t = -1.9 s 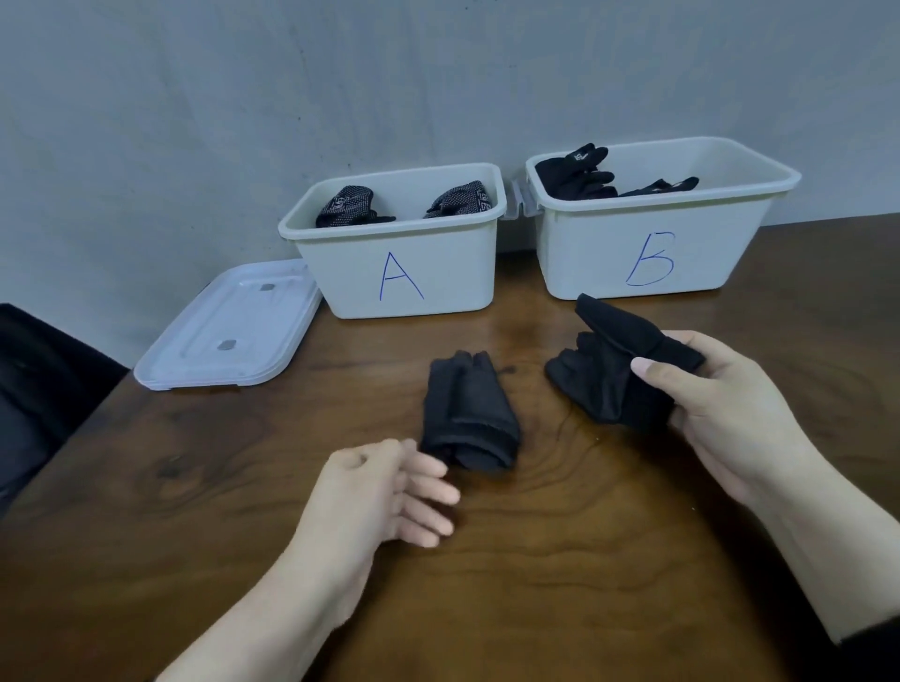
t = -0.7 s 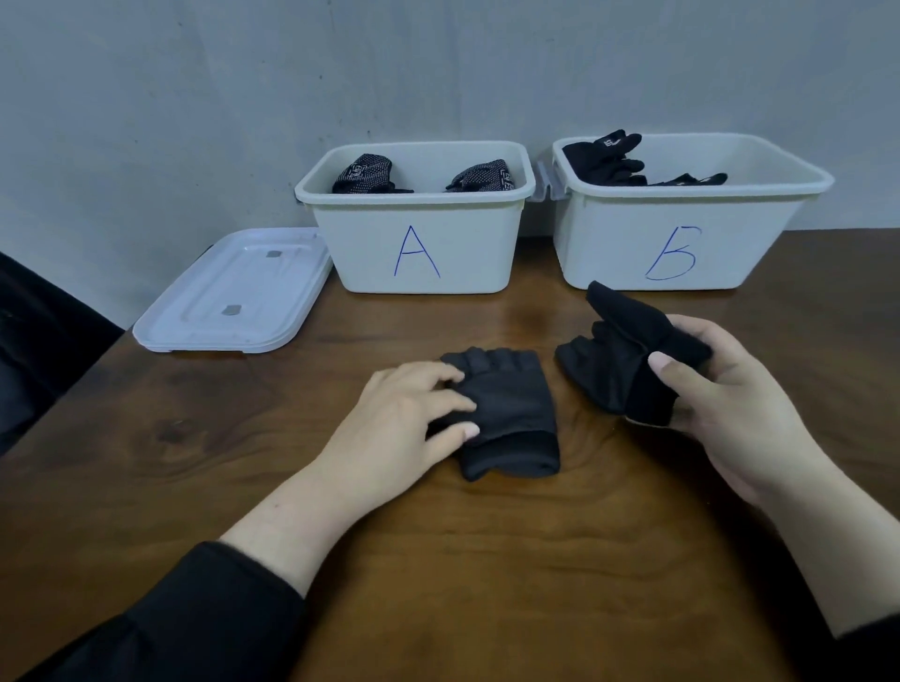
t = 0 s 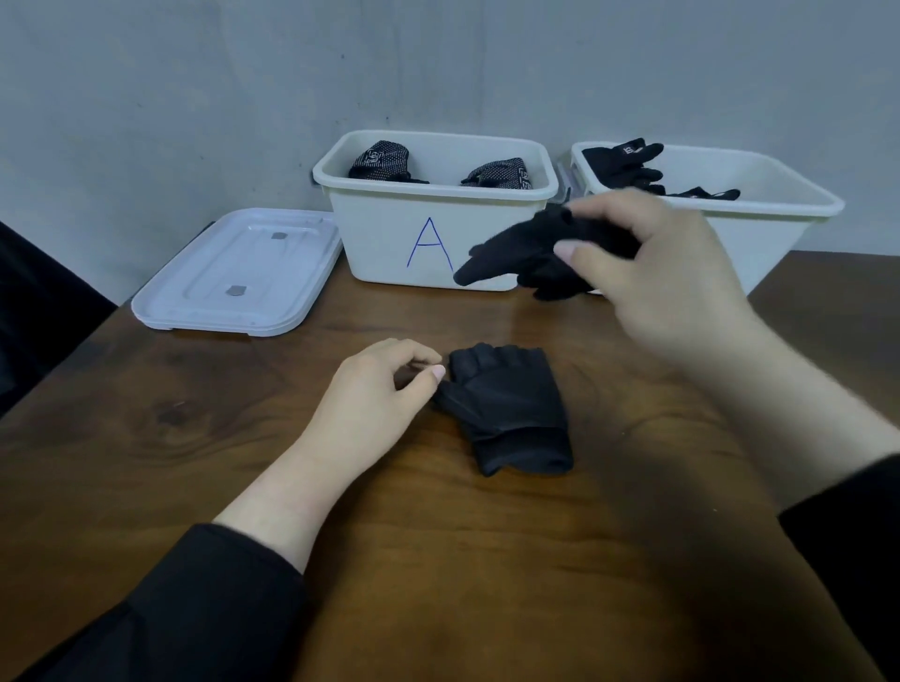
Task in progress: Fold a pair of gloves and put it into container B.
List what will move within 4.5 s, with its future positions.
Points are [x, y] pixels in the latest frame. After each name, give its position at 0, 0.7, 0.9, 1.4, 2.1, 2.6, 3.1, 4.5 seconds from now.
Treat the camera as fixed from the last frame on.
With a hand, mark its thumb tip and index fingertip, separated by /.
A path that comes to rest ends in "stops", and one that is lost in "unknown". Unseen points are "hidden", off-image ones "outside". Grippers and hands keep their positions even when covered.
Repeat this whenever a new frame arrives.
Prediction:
black fingerless glove: [541, 253] [504, 381] [505, 384] [507, 389] [513, 400] [516, 398] [507, 400] [563, 328]
black fingerless glove: [506, 408] [491, 457] [491, 457] [517, 461] [524, 439] [520, 420] [510, 418] [583, 354]
left hand: [437, 368]/[444, 364] [454, 393]/[465, 356] [445, 379]/[456, 370] [454, 420]/[484, 412] [490, 442]/[465, 446] [490, 381]/[488, 389] [484, 379]/[493, 361] [575, 307]/[583, 308]
right hand: [564, 246]/[556, 222] [507, 449]/[490, 411] [507, 456]/[490, 407] [546, 491]/[514, 424] [543, 467]/[529, 425] [542, 392]/[541, 366] [532, 385]/[520, 381] [607, 321]/[615, 312]

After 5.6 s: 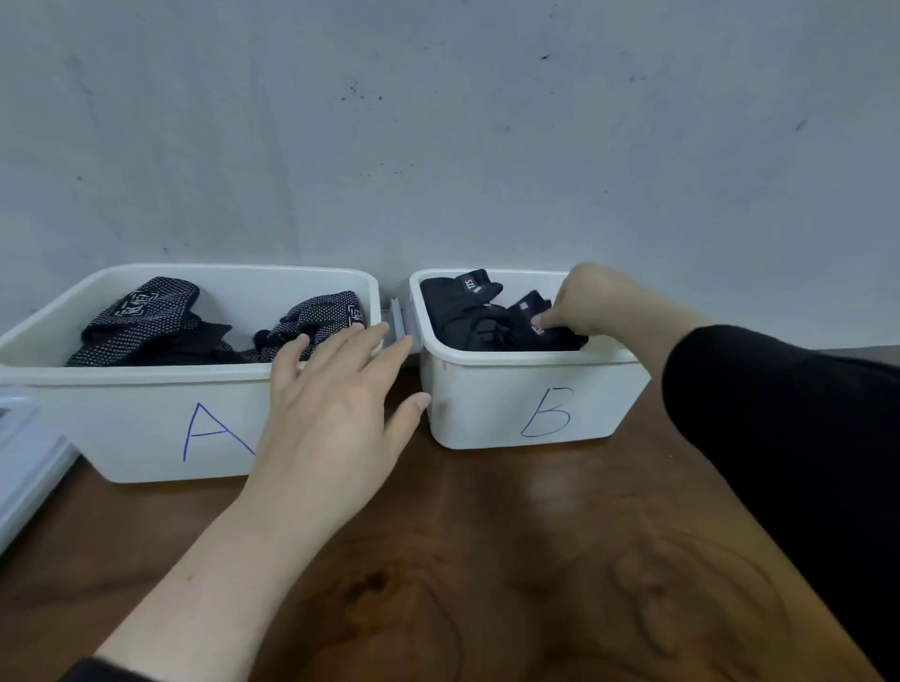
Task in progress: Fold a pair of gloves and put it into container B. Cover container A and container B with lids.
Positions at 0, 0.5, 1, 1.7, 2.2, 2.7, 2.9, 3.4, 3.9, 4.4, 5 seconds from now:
white plastic lid with gray handle: [25, 457] [25, 457] [25, 457] outside outside outside outside outside [142, 234] [197, 373] [202, 409]
white container labeled A: [190, 382] [190, 382] [190, 382] [190, 382] [190, 382] [190, 382] [220, 390] [146, 502] [161, 569] stops
left hand: [416, 395]/[399, 353] [415, 402]/[399, 358] [185, 500]/[201, 514] outside outside outside outside unknown
right hand: [534, 323]/[570, 323] [533, 307]/[547, 328] [309, 437]/[308, 466] outside outside [109, 430]/[121, 368] [224, 386]/[241, 368] [159, 503]/[185, 513] [363, 247]/[373, 226] [380, 387]/[409, 453] [360, 403]/[391, 374]

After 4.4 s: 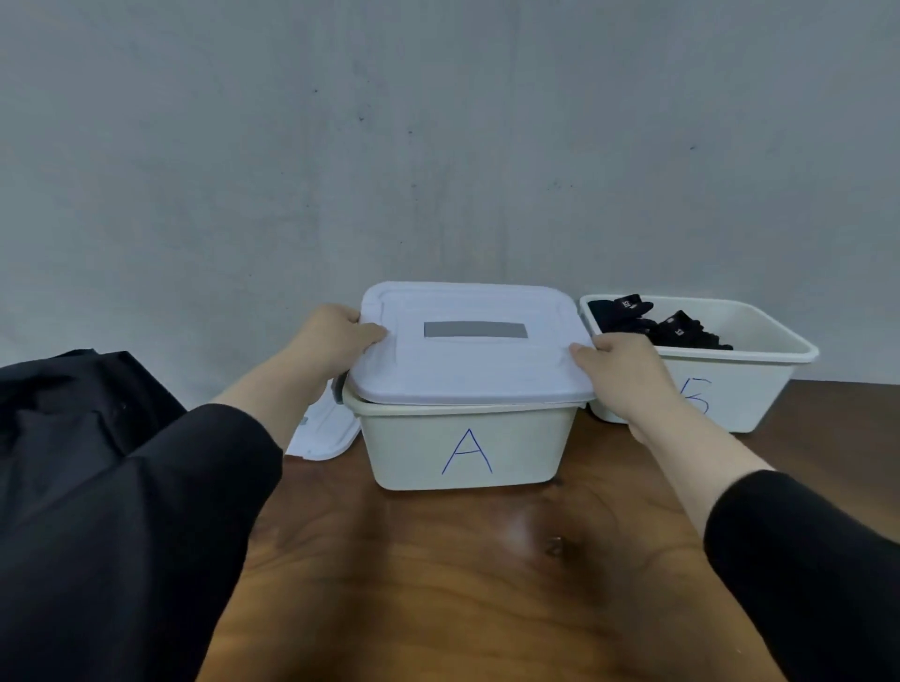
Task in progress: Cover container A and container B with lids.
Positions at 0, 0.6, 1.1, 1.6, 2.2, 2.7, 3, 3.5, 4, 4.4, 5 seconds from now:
white plastic lid with gray handle: [472, 340] [466, 363] [473, 344] [465, 322] stops
white plastic lid with gray handle: [323, 429] [323, 429] [323, 429] [323, 429] [323, 429] [289, 426] [256, 475] [533, 423] [742, 354] [720, 285] [697, 319]
white container labeled A: [468, 422] [468, 422] [473, 399] [465, 373] stops
left hand: [380, 333]/[358, 343] [379, 352]/[375, 344] [398, 343]/[394, 341] [393, 318]/[392, 320] [336, 463]/[330, 449] [328, 468]/[327, 473] [343, 480]/[350, 461] [403, 295]/[422, 338] [598, 360]/[609, 347] [626, 290]/[624, 296] [612, 317]/[598, 309]
right hand: [578, 348]/[596, 381] [563, 359]/[576, 351] [549, 345]/[554, 350] [543, 321]/[541, 333] [393, 466]/[398, 423] [376, 499]/[383, 449] [366, 504]/[404, 429] [622, 427]/[641, 397] [889, 371]/[863, 362] [834, 302]/[814, 312] [794, 334]/[779, 347]

